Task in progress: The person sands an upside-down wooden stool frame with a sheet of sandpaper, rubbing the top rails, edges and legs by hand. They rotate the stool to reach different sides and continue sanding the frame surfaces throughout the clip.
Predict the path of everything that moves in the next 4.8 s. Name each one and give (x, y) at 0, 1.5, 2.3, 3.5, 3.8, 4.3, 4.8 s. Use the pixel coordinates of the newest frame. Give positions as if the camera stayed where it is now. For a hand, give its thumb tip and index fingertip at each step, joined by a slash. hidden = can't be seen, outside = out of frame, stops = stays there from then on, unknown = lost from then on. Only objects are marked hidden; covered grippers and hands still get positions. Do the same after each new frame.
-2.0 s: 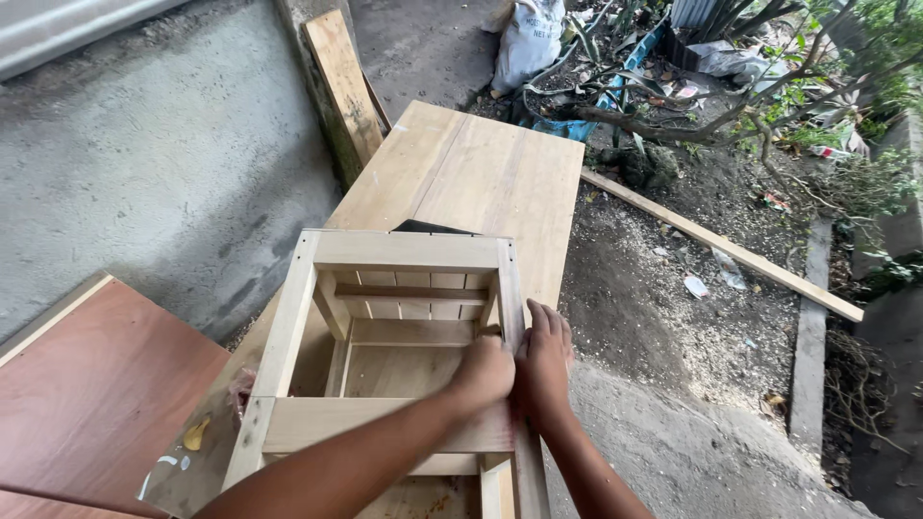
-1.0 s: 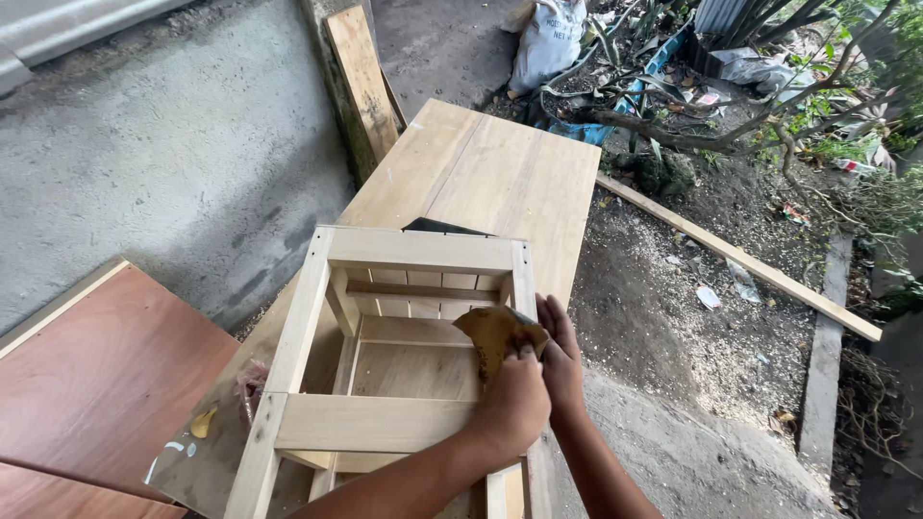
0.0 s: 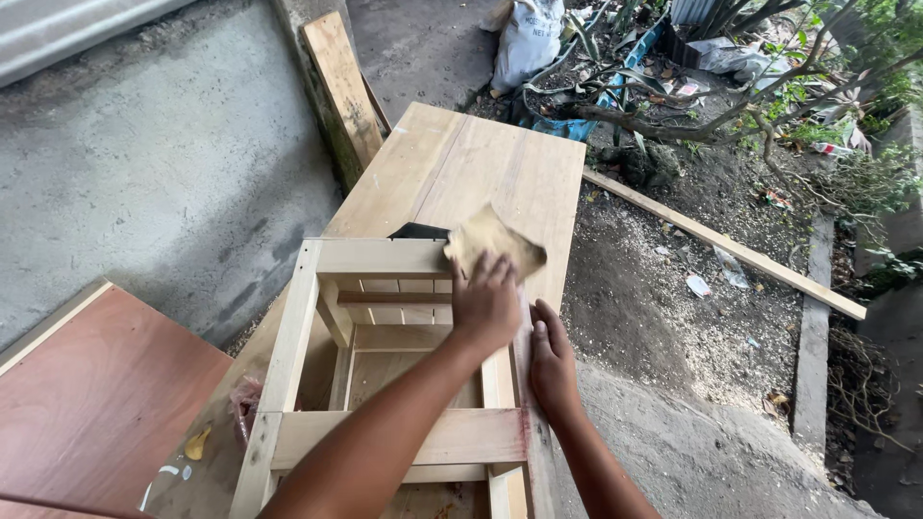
wooden stool frame: (401, 375) (392, 364) (423, 351) (397, 345) (403, 341) stops
sheet of sandpaper: (493, 247) (504, 294) (375, 329) (383, 348) (302, 350) (290, 354) (290, 349)
left hand: (518, 294)/(512, 265) (521, 346)/(522, 309) (401, 378)/(400, 365) (437, 383)/(427, 370) (350, 369)/(337, 365) (346, 367)/(339, 347) (349, 366)/(341, 361)
right hand: (539, 325)/(537, 304) (545, 324)/(506, 329) (534, 389)/(545, 344) (516, 371)/(525, 330) stops

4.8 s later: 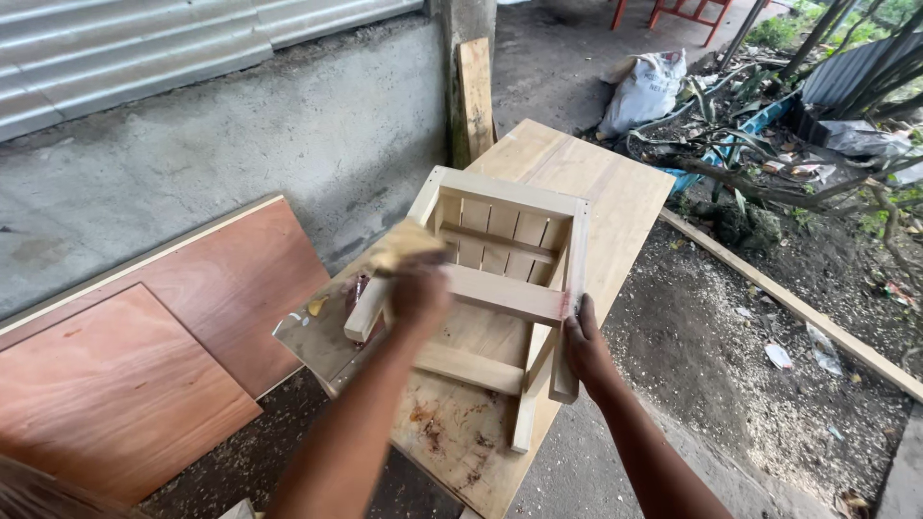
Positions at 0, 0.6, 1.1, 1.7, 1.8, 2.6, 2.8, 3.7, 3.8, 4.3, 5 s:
sheet of sandpaper: (407, 251) (431, 257) (429, 252) (547, 261) (547, 260) (553, 274) (555, 279) (556, 272) (557, 300) (677, 307) (569, 359)
left hand: (443, 276)/(437, 274) (484, 287)/(472, 263) (468, 280)/(463, 263) (572, 293)/(566, 285) (572, 293)/(568, 280) (570, 311)/(571, 294) (575, 319)/(577, 300) (577, 305)/(578, 288) (570, 343)/(563, 345) (558, 267)/(545, 273) (536, 279)/(511, 298)
right hand: (572, 315)/(586, 296) (572, 317)/(586, 295) (577, 321)/(582, 301) (576, 339)/(579, 320) (574, 347)/(578, 327) (580, 354)/(578, 334) (578, 355)/(578, 335) (573, 353)/(581, 339) (575, 355)/(602, 338) (663, 316)/(673, 292) (561, 369)/(573, 336)

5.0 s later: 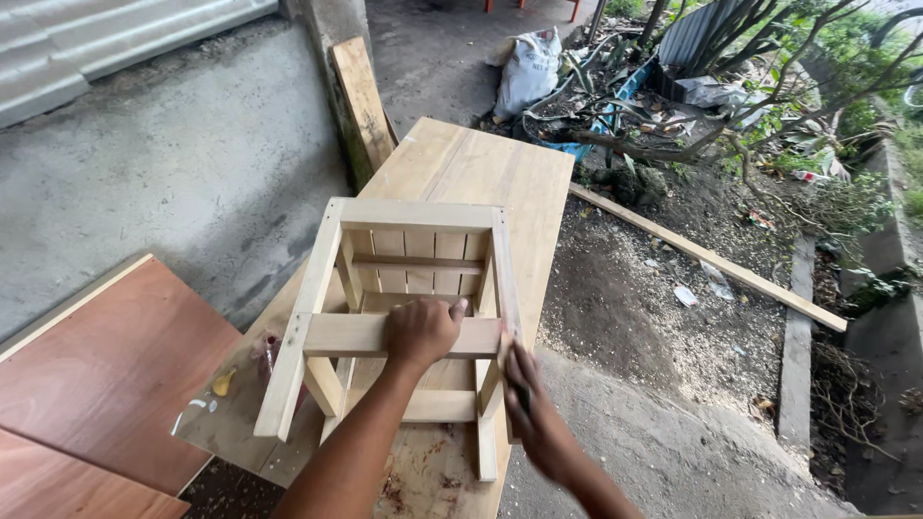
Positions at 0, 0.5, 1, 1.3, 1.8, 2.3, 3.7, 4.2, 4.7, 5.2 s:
sheet of sandpaper: (515, 378) (520, 389) (523, 371) (518, 323) (519, 342) (522, 366) (509, 430) (515, 437) (523, 458) (543, 451)
right hand: (509, 392)/(514, 351) (516, 397)/(532, 354) (516, 378)/(530, 338) (508, 327)/(524, 294) (511, 348)/(526, 310) (514, 367)/(525, 327) (564, 385)/(517, 383) (564, 386)/(516, 382) (571, 404)/(519, 398) (580, 400)/(535, 399)

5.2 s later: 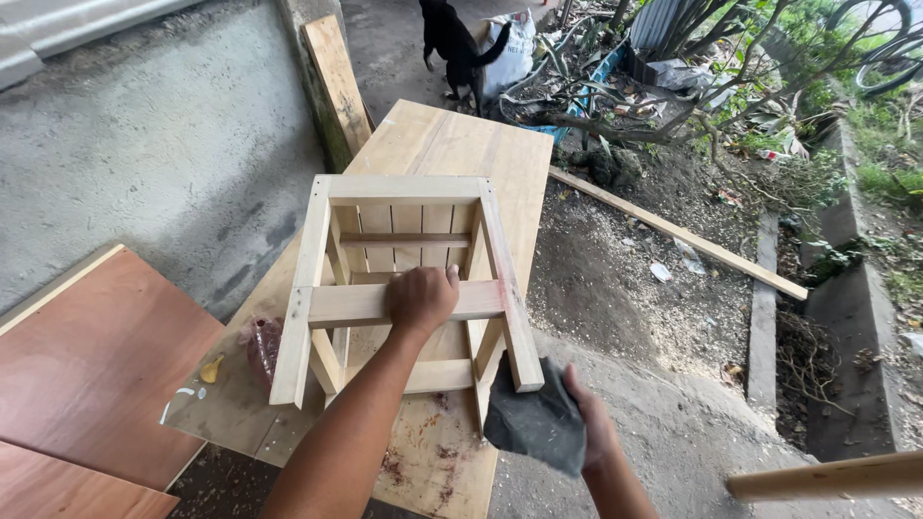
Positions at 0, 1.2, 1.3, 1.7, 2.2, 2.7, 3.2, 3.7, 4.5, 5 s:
sheet of sandpaper: (535, 418) (515, 428) (511, 405) (518, 421) (521, 411) (527, 405) (563, 403) (554, 323) (538, 320) (555, 341)
left hand: (455, 266)/(441, 290) (447, 269)/(435, 290) (448, 269)/(435, 290) (450, 268)/(439, 290) (452, 267)/(440, 291) (455, 267)/(444, 288) (464, 263)/(449, 288) (466, 262)/(454, 282) stops
right hand: (569, 367)/(525, 370) (543, 367)/(512, 367) (534, 338)/(503, 343) (542, 357)/(508, 363) (533, 345)/(507, 349) (531, 341)/(507, 344) (597, 347)/(571, 372) (509, 355)/(509, 316) (517, 341)/(514, 328) (523, 355)/(525, 339)

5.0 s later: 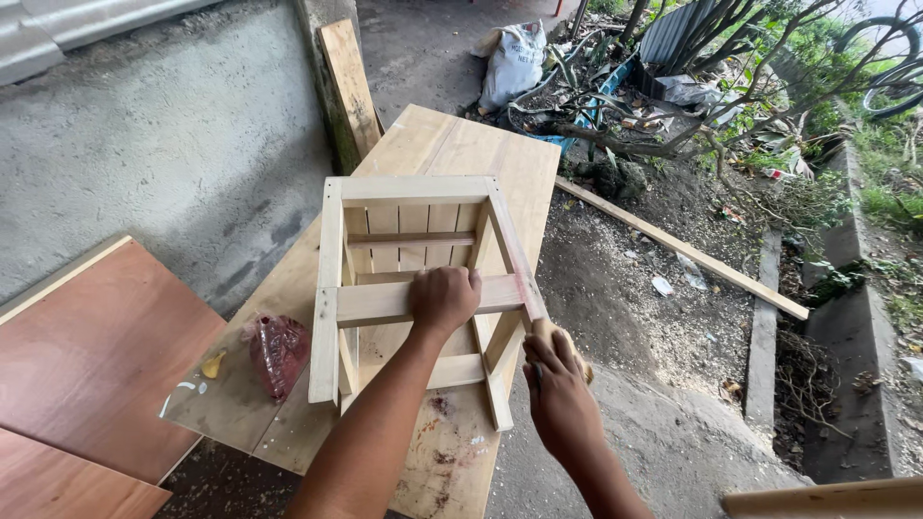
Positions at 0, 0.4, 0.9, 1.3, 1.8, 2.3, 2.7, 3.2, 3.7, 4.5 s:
sheet of sandpaper: (558, 349) (554, 347) (561, 359) (561, 354) (557, 355) (558, 363) (552, 349) (548, 327) (520, 286) (515, 273)
right hand: (525, 361)/(528, 346) (527, 364)/(527, 344) (534, 375)/(528, 358) (536, 380)/(532, 361) (540, 369)/(548, 336) (543, 383)/(547, 347) (535, 364)/(536, 332) (529, 332)/(531, 305) (508, 293)/(508, 269) (505, 282)/(498, 260)

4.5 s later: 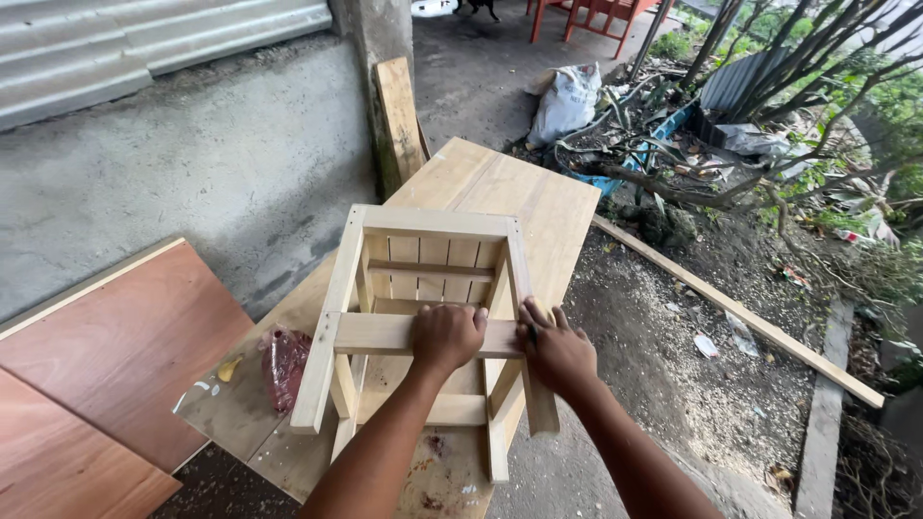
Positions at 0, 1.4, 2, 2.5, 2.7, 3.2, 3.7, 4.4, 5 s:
wooden stool frame: (430, 314) (427, 320) (424, 322) (422, 323) (423, 323) (423, 344) (439, 338) (443, 333) (435, 329)
sheet of sandpaper: (534, 320) (536, 339) (510, 257) (526, 326) (510, 269) (517, 297) (523, 266) (554, 269) (530, 262)
left hand: (483, 309)/(469, 326) (488, 309)/(472, 326) (485, 314)/(466, 326) (485, 313)/(468, 330) (481, 311)/(464, 329) (476, 277)/(464, 259) (463, 290)/(459, 235) (467, 296)/(467, 240) (396, 265)/(403, 241)
right hand: (522, 328)/(518, 304) (525, 340)/(521, 316) (494, 271)/(496, 263) (518, 343)/(522, 313) (497, 279)/(496, 254) (506, 300)/(516, 275) (509, 267)/(521, 247) (502, 238)/(516, 232) (473, 257)/(485, 259)

